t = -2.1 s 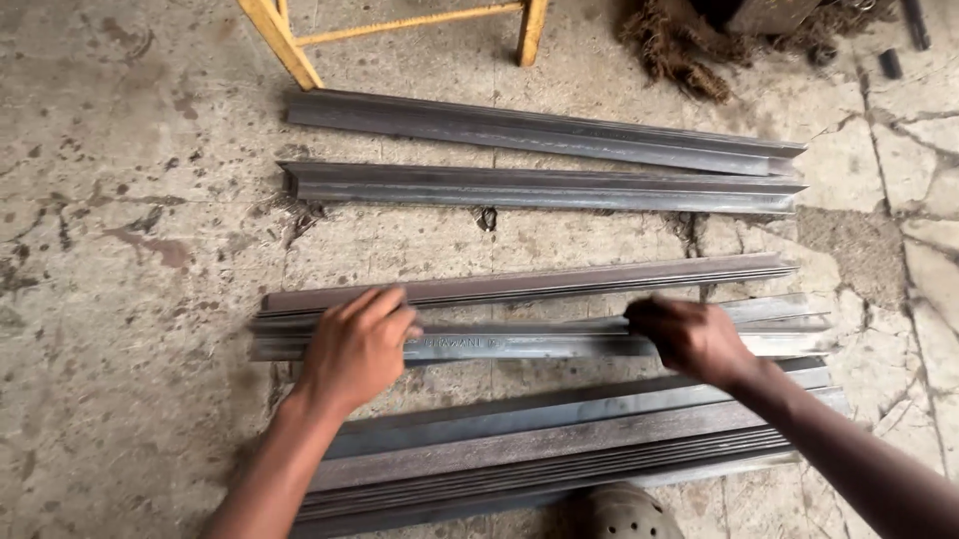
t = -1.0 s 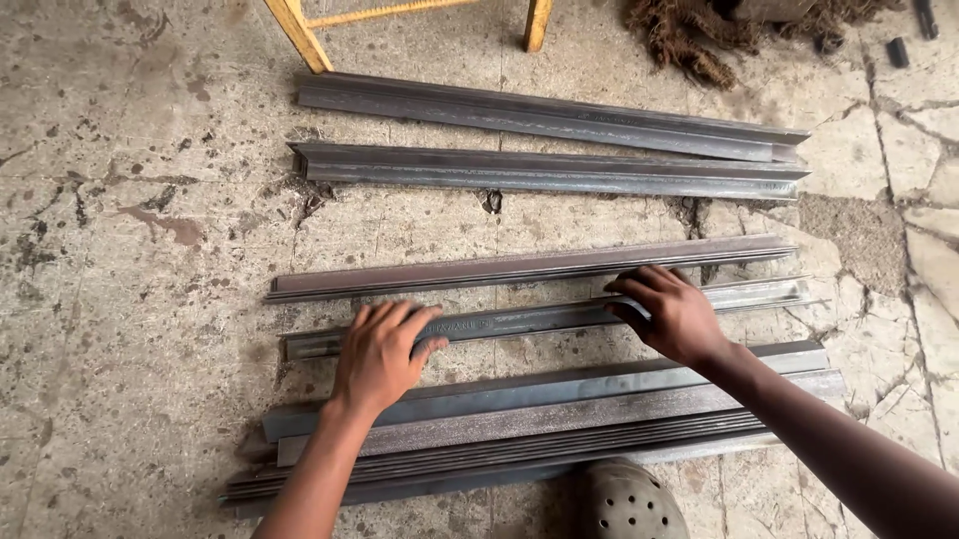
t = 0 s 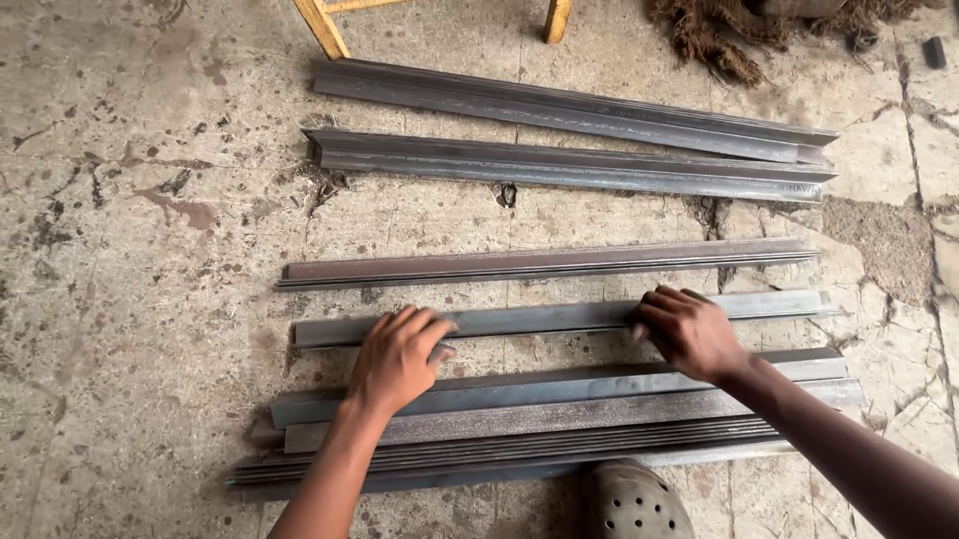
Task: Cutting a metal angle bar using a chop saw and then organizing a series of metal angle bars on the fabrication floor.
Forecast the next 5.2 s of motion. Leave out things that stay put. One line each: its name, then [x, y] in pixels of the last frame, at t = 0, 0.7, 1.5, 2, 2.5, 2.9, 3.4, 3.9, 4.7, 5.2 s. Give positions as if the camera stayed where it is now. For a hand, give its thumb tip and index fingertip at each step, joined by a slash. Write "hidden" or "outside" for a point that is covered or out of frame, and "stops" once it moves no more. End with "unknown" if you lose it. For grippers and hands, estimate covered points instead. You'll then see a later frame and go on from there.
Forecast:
gray-brown stack of angle bars: [548, 264] [548, 264] [562, 355] [558, 347] [540, 320] [545, 328] [550, 302] [559, 278] [541, 296] [546, 270]
stamped gray angle bar: [557, 319] [552, 257] [546, 373] [546, 373] [546, 373] [546, 373] [546, 373] [554, 391] [541, 305] [545, 273]
left hand: [450, 353]/[449, 330] [454, 289]/[437, 271] [441, 386]/[424, 346] [419, 373]/[415, 323] [421, 351]/[422, 327] [422, 342]/[416, 310] [427, 297]/[422, 280] [431, 387]/[429, 386] [405, 304]/[398, 275] [412, 267]/[400, 244]
right hand: [641, 324]/[637, 326] [623, 262]/[633, 256] [642, 375]/[649, 315] [637, 361]/[633, 306] [633, 334]/[639, 302] [627, 332]/[630, 304] [625, 293]/[626, 285] [643, 382]/[634, 377] [613, 291]/[616, 269] [608, 273]/[615, 234]

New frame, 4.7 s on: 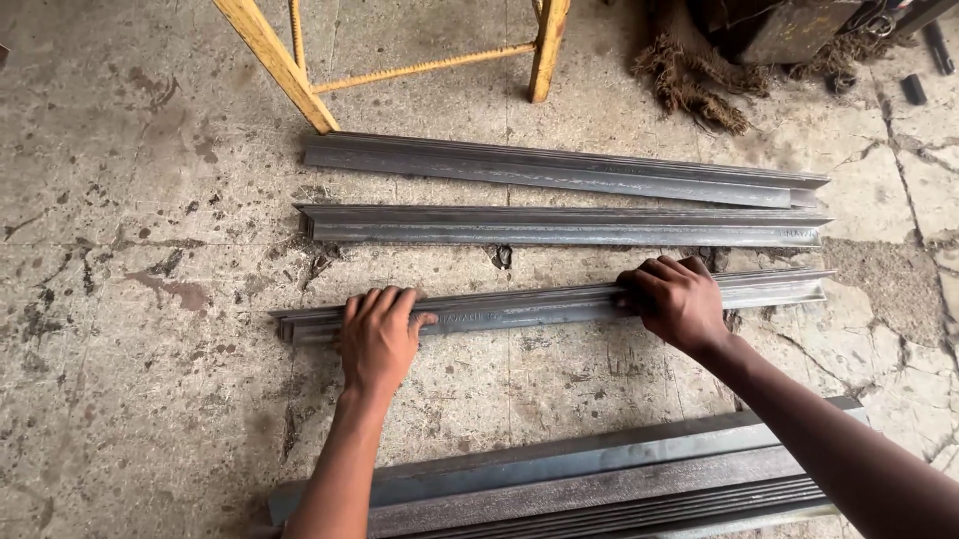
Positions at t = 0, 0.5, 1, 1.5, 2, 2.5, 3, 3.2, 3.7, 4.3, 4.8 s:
gray-brown stack of angle bars: [551, 305] [552, 272] [541, 339] stops
stamped gray angle bar: [551, 313] [554, 282] hidden hidden hidden hidden hidden hidden hidden hidden hidden
blue-gray angle bar: [566, 458] [566, 458] [566, 458] [566, 458] [537, 439] [531, 454] [534, 430] [524, 435] [543, 457] hidden hidden
left hand: [420, 319]/[412, 292] [425, 283]/[412, 262] [495, 400]/[510, 366] [495, 362]/[470, 313] [507, 481]/[501, 453] [467, 437]/[489, 414] [475, 453]/[474, 449] [486, 450]/[468, 433] [463, 439]/[458, 406] [530, 522]/[524, 465] [490, 520]/[520, 499]
right hand: [621, 296]/[622, 276] [615, 280]/[619, 242] [585, 393]/[574, 346] [568, 335]/[575, 276] [652, 463]/[643, 426] [629, 423]/[633, 392] [617, 435]/[618, 401] [612, 437]/[614, 431] [632, 419]/[618, 408] [629, 502]/[615, 453] [633, 500]/[627, 471]

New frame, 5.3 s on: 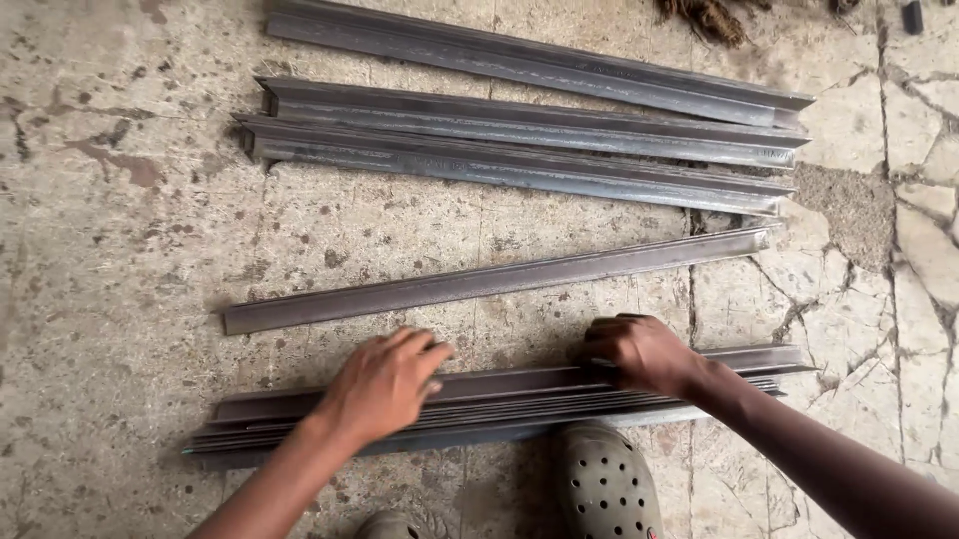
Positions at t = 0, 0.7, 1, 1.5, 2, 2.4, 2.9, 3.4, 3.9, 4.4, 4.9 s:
brown stack of angle bars: [503, 279] [516, 309] [518, 303] [508, 276] [508, 276] [508, 276] [530, 291] [519, 297] [524, 282] [521, 283] [516, 281]
rusty brown angle bar: [509, 385] [509, 385] [509, 385] [509, 385] [519, 390] [524, 364] [535, 315] [517, 301] [522, 289] hidden hidden
left hand: [438, 371]/[445, 360] [411, 322]/[428, 311] [417, 310]/[405, 305] [428, 385]/[415, 333] [418, 417]/[415, 389] [421, 376]/[419, 368] [408, 338]/[401, 306] [395, 312]/[369, 281] [384, 303]/[380, 275] [417, 325]/[386, 273] [423, 326]/[392, 278]
right hand: [594, 365]/[578, 354] [582, 293]/[573, 288] [594, 292]/[595, 263] [612, 359]/[614, 301] [617, 381]/[611, 357] [626, 339]/[616, 345] [634, 306]/[635, 293] [625, 282]/[632, 274] [617, 267]/[618, 254] [603, 297]/[601, 247] [597, 299]/[598, 248]

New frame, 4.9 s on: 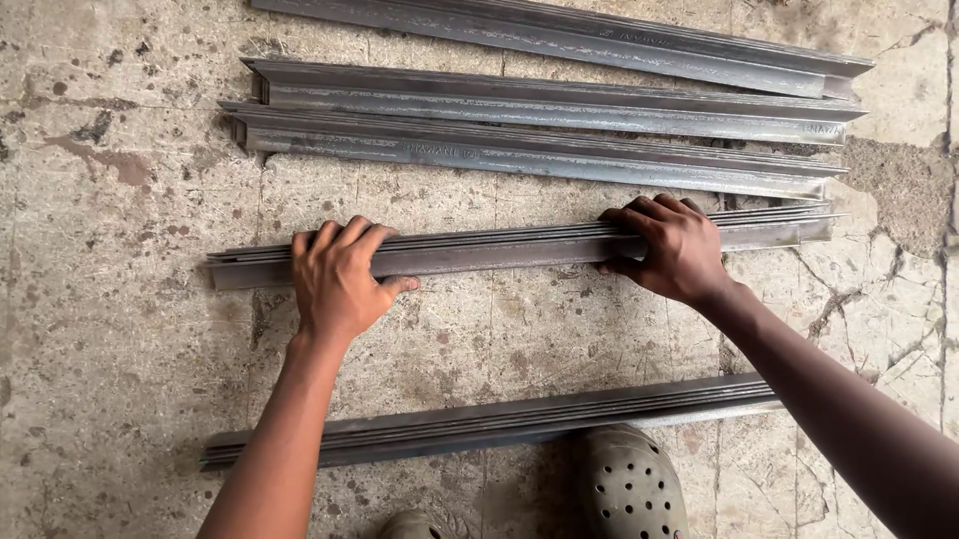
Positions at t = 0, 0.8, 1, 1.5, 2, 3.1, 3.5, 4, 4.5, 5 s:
brown stack of angle bars: [521, 247] [523, 246] [527, 242] [530, 231] [529, 218] [528, 150] [481, 162] [465, 158] [455, 170] [514, 170]
left hand: [419, 289]/[387, 236] [417, 280]/[405, 230] [415, 279]/[405, 235] [407, 276]/[396, 244] [393, 280]/[410, 245] [419, 222]/[384, 163] [399, 208]/[369, 187] [400, 203]/[381, 187] [404, 222]/[390, 197] [412, 213]/[404, 166]
right hand: [603, 267]/[607, 213] [595, 276]/[599, 224] [594, 267]/[599, 224] [596, 263]/[599, 221] [592, 260]/[595, 227] [581, 239]/[581, 177] [590, 225]/[582, 174] [597, 223]/[580, 194] [593, 228]/[584, 193] [581, 221]/[590, 178]

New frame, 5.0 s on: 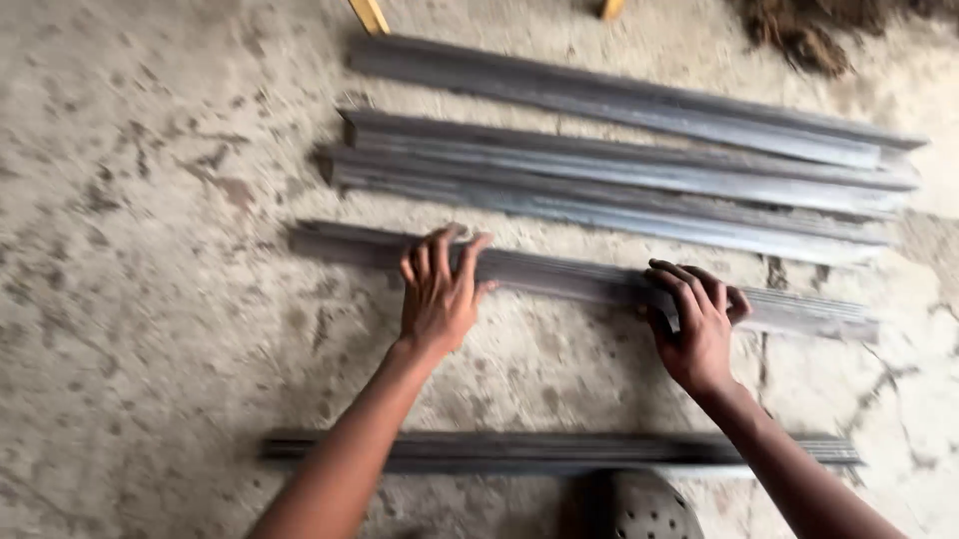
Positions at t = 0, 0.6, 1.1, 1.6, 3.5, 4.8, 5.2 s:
brown stack of angle bars: [581, 280] [606, 337] [606, 337] [606, 337] [606, 337] [606, 338] [564, 337]
dark nested stack of angle bars: [560, 452] [589, 475] [584, 468] [541, 376] [593, 418] stops
left hand: [488, 289]/[486, 248] [505, 464]/[498, 449] [497, 475]/[510, 443] [459, 357]/[463, 336] unknown
right hand: [646, 313]/[658, 275] [687, 478]/[685, 444] [709, 488]/[710, 443] [664, 386]/[673, 369] [940, 452]/[927, 417] [855, 418]/[842, 381] [839, 429]/[835, 383]

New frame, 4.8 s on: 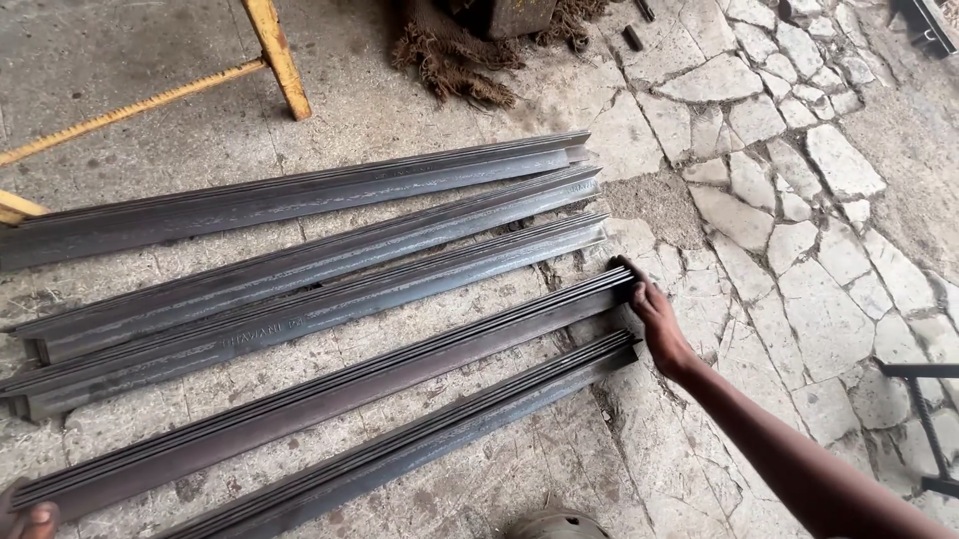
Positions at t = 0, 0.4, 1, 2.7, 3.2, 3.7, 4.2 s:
dark gray stack of angle bars: [307, 195] [307, 195] [307, 195] [307, 195] [307, 195] [307, 195] [354, 217]
blue-gray stack of angle bars: [327, 259] [327, 259] [327, 259] [375, 241] [324, 281] [355, 303] [384, 296]
gray-brown stack of angle bars: [322, 313] [322, 313] [294, 333] [363, 371] stops
brown stack of angle bars: [333, 388] [331, 398] [347, 433] stops
right hand: [639, 285]/[627, 259] [635, 301]/[624, 264] [629, 211]/[598, 196] [609, 156]/[592, 156] [653, 172]/[616, 166] [658, 207]/[628, 197] [682, 126]/[638, 130]

